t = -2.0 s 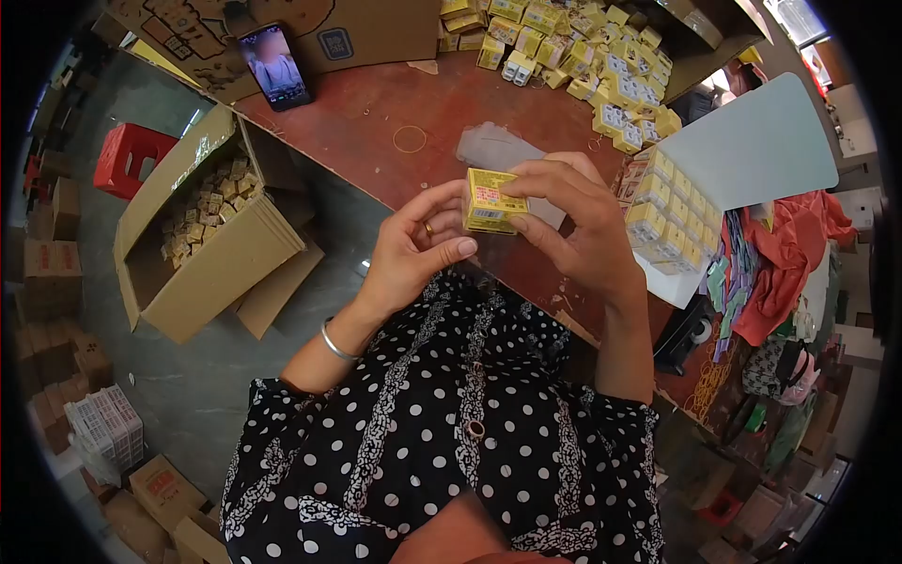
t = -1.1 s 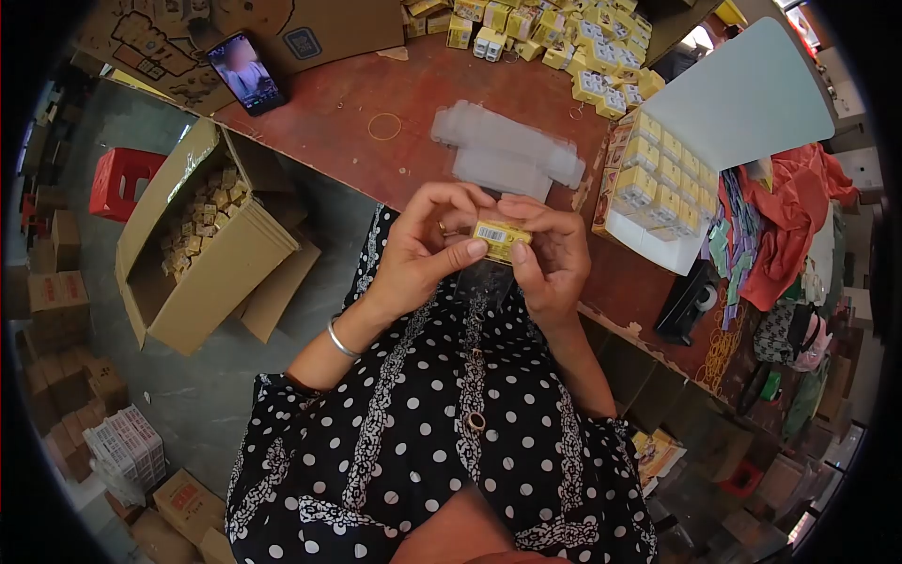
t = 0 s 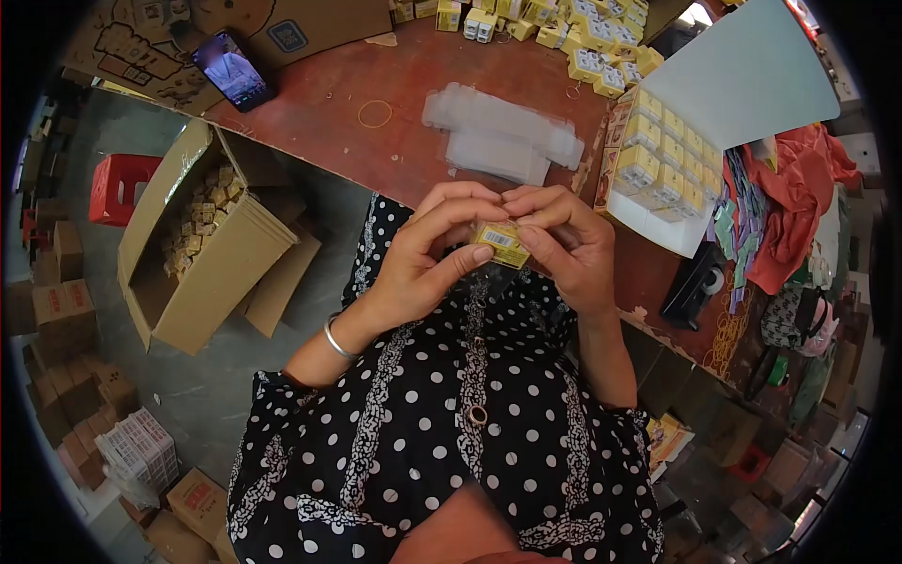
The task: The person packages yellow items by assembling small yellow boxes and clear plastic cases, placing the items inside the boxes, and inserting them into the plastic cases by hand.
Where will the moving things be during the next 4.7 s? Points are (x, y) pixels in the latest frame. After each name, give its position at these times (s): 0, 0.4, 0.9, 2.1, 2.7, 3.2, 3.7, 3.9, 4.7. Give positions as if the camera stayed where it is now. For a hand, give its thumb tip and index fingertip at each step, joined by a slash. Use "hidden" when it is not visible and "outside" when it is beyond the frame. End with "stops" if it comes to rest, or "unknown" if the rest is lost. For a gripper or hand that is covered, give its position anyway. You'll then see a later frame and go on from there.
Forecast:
small yellow printed box: (502, 244) (503, 253) (535, 227) (584, 237) (560, 229) (563, 227) (528, 204) (480, 229) (445, 214)
clear plastic case: (496, 265) (497, 273) (531, 249) (576, 255) (557, 234) (559, 236) (532, 221) (512, 226) (459, 201)
left hand: (488, 250)/(504, 215) (487, 254)/(502, 228) (514, 241)/(521, 218) (557, 259)/(571, 232) (531, 260)/(562, 261) (547, 267)/(562, 254) (520, 241)/(511, 202) (474, 258)/(512, 172) (450, 236)/(448, 173)
right hand: (523, 233)/(524, 228) (519, 247)/(520, 240) (733, 307)/(731, 303) (689, 333)/(683, 336) (584, 271)/(578, 255) (575, 249)/(616, 229) (540, 263)/(555, 177) (531, 245)/(524, 186) (583, 41)/(600, 22)

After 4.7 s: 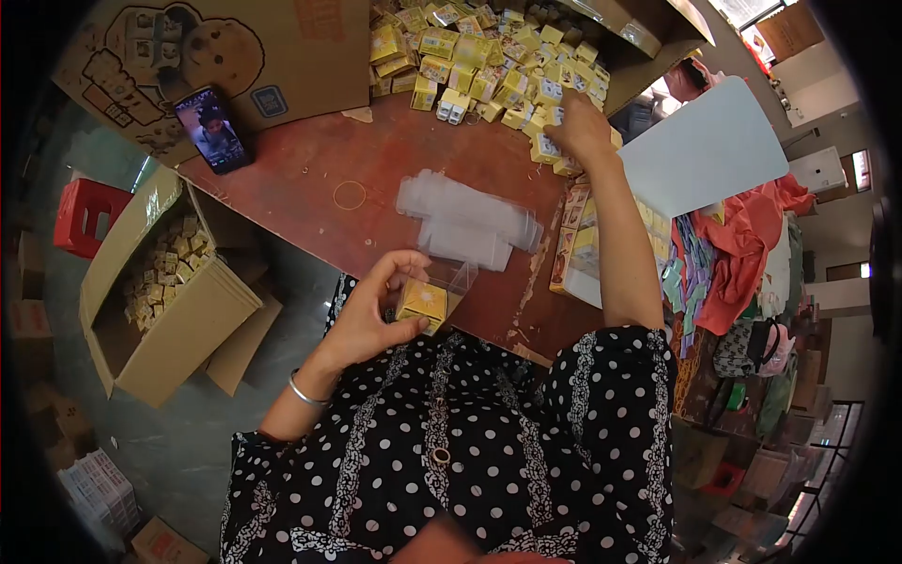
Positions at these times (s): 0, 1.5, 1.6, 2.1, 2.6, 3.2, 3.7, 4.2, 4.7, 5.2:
small yellow printed box: (421, 305) (470, 334) (461, 338) (455, 408) (457, 412) (460, 413) (459, 413) (484, 402) (492, 399) (502, 387)
clear plastic case: (434, 293) (479, 306) (469, 309) (458, 390) (460, 400) (463, 402) (463, 401) (491, 379) (498, 378) (507, 365)
yellow keychain toy: hidden (482, 297) (472, 301) (462, 381) (462, 392) (465, 394) (465, 394) (492, 371) (500, 369) (509, 355)
left hand: (427, 325)/(424, 266) (475, 341)/(452, 250) (467, 346)/(446, 256) (451, 379)/(457, 360) (459, 390)/(460, 375) (468, 377)/(470, 370) (460, 387)/(468, 376) (473, 388)/(486, 369) (485, 384)/(497, 365) (493, 373)/(507, 352)
right hand: (548, 124)/(566, 104) (525, 248)/(519, 229) (525, 290)/(523, 239) (466, 382)/(474, 357) (472, 392)/(483, 378) (482, 376)/(487, 374) (480, 388)/(487, 381) (666, 375)/(664, 370) (654, 378)/(649, 377) (644, 391)/(640, 390)

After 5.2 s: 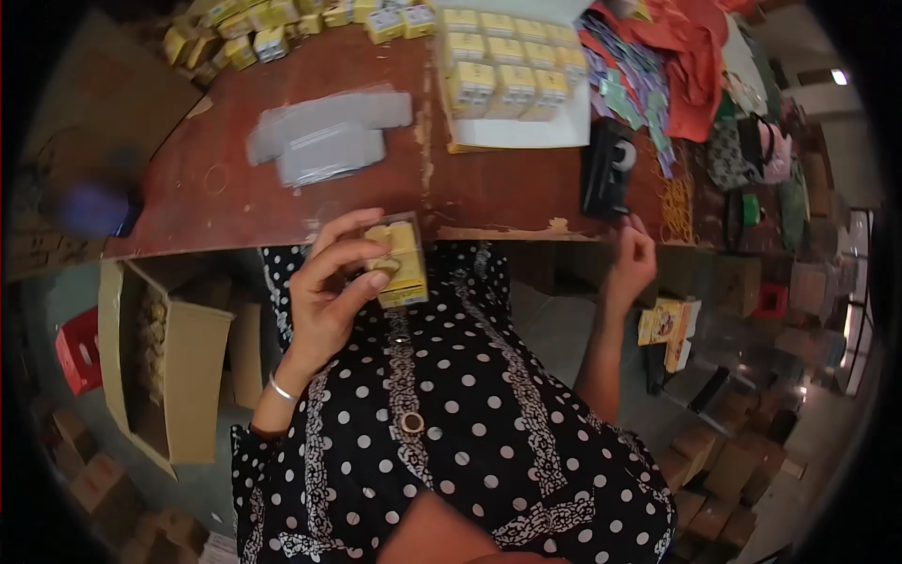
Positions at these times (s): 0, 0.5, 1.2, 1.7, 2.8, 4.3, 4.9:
small yellow printed box: (402, 289) (368, 247) (384, 270) (380, 189) (574, 97) hidden hidden
clear plastic case: (396, 261) (380, 223) (385, 240) (405, 204) (574, 86) hidden hidden
yellow keychain toy: (393, 248) (383, 219) (387, 221) (427, 213) (576, 80) hidden hidden
clear plastic case: hidden hidden hidden hidden (343, 110) (316, 228) (291, 250)
left hand: (385, 277)/(385, 246) (391, 262)/(392, 239) (384, 263)/(381, 239) (428, 270)/(439, 269) (310, 120)/(306, 88) (296, 257)/(299, 216) (242, 240)/(294, 218)
right hand: (630, 228)/(625, 228) (428, 239)/(413, 228) (400, 234)/(403, 193) (451, 199)/(430, 161) (584, 107)/(575, 67) (326, 46)/(319, 41) (318, 16)/outside

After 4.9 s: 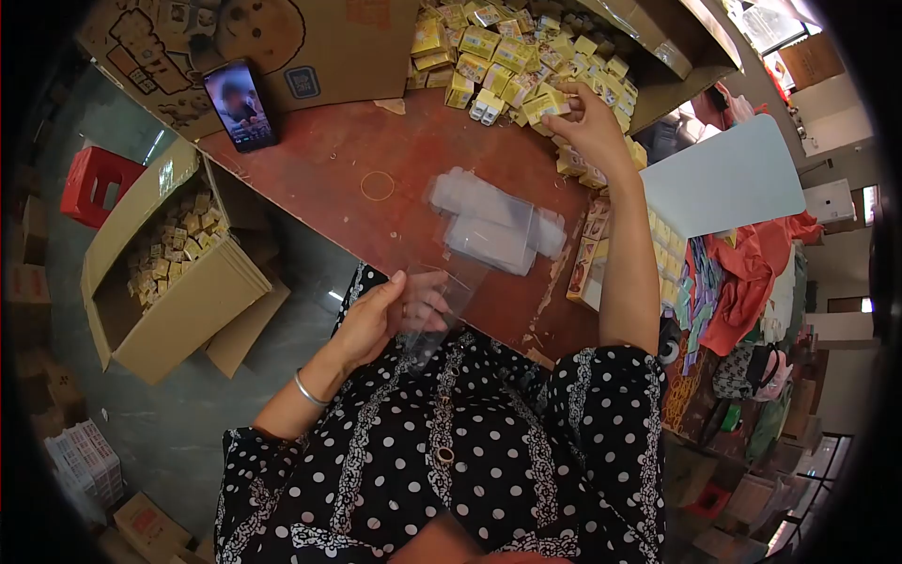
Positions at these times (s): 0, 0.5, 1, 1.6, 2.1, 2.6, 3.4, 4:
clear plastic case: (434, 306) (470, 320) (479, 331) (480, 332) (481, 335) (496, 341) (474, 385) (476, 387)
small yellow printed box: (545, 106) (525, 271) (517, 303) (528, 312) (520, 315) (501, 319) (478, 371) (479, 375)
left hand: (401, 271)/(445, 279) (469, 330)/(473, 272) (488, 343)/(486, 284) (492, 351)/(480, 283) (493, 352)/(482, 284) (488, 335)/(487, 277) (471, 362)/(471, 352) (479, 358)/(482, 351)
right hand: (550, 128)/(557, 93) (541, 293)/(549, 246) (530, 318)/(524, 278) (543, 324)/(538, 290) (534, 330)/(526, 296) (532, 322)/(555, 267) (490, 371)/(507, 362) (492, 356)/(498, 353)

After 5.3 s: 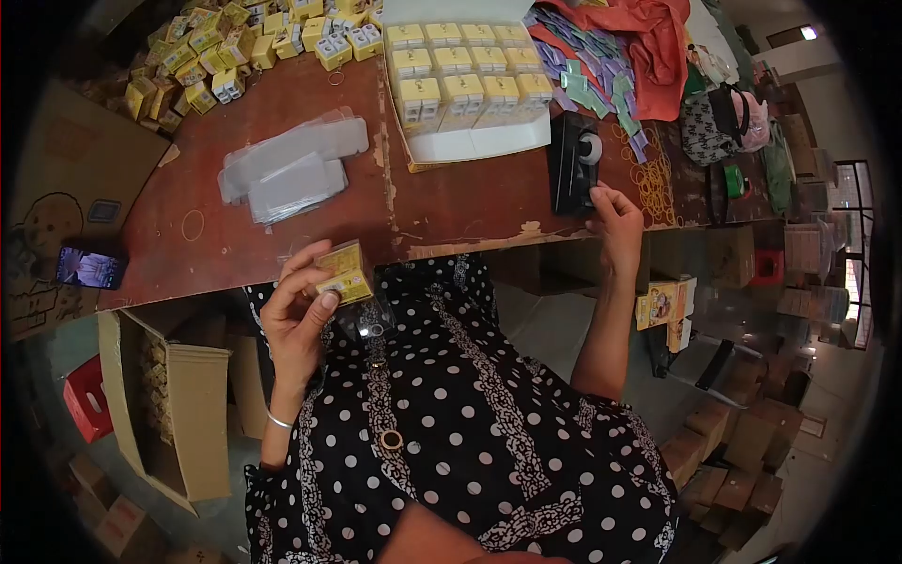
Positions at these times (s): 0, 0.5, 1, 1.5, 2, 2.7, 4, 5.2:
clear plastic case: (354, 290) (358, 287) (332, 268) (325, 249) (331, 251) (310, 271) (297, 263) (295, 287)
small yellow printed box: (344, 274) (349, 270) (325, 251) (324, 243) (329, 245) (289, 289) (301, 278) (306, 316)
yellow keychain toy: (333, 52) (333, 52) (333, 52) (333, 52) (333, 52) (333, 52) (250, 171) (296, 273)
left hand: (334, 295)/(330, 274) (335, 289)/(333, 266) (326, 280)/(319, 253) (343, 279)/(333, 261) (341, 286)/(332, 274) (304, 311)/(276, 236) (315, 289)/(274, 250) (315, 322)/(259, 253)
right hand: (597, 188)/(592, 191) (599, 210)/(591, 214) (619, 218)/(614, 217) (366, 264)/(359, 255) (359, 251)/(360, 211) (342, 272)/(314, 225) (264, 175)/(232, 149) (312, 300)/(282, 245)

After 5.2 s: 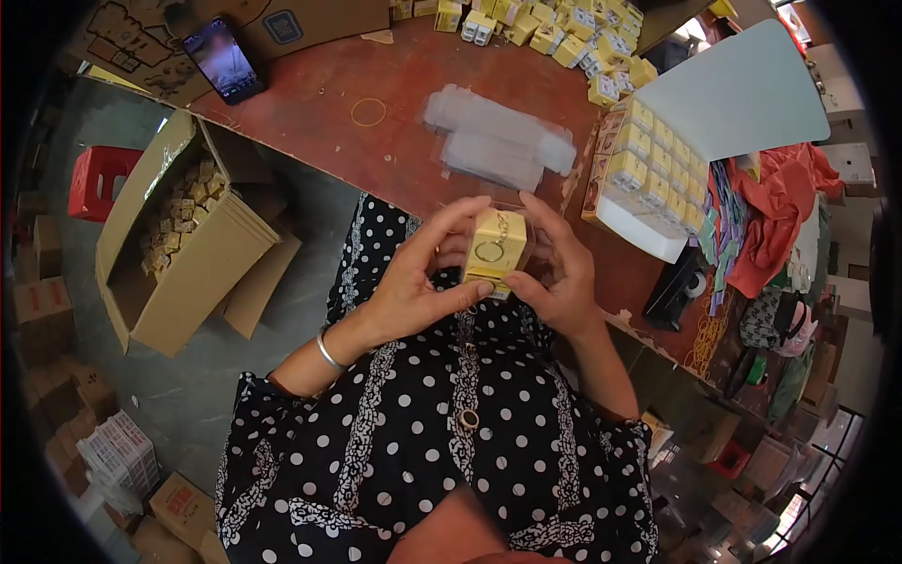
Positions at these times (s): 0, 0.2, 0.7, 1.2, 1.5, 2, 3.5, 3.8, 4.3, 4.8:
clear plastic case: (495, 248) (481, 302) (478, 323) (482, 329) (479, 329) (502, 316) (540, 263) (558, 249) (545, 248) (557, 253)
small yellow printed box: (486, 278) (475, 326) (472, 338) (476, 342) (475, 342) (493, 340) (529, 288) (535, 258) (519, 254) (540, 271)
yellow keychain toy: (498, 237) (485, 290) (484, 313) (485, 320) (484, 322) (513, 308) (546, 255) (563, 248) (553, 245) (563, 251)
left hand: (487, 288)/(480, 196) (476, 314)/(483, 265) (473, 301)/(476, 286) (489, 310)/(496, 299) (482, 311)/(492, 299) (487, 321)/(504, 306) (516, 277)/(537, 257) (536, 279)/(566, 267) (511, 272)/(540, 270) (540, 284)/(551, 270)
right hand: (502, 268)/(512, 209) (492, 299)/(501, 260) (498, 312)/(520, 300) (503, 310)/(513, 304) (501, 309)/(509, 307) (693, 314)/(689, 309) (686, 353)/(686, 351) (598, 301)/(598, 289) (565, 272)/(568, 259) (553, 271)/(572, 237)

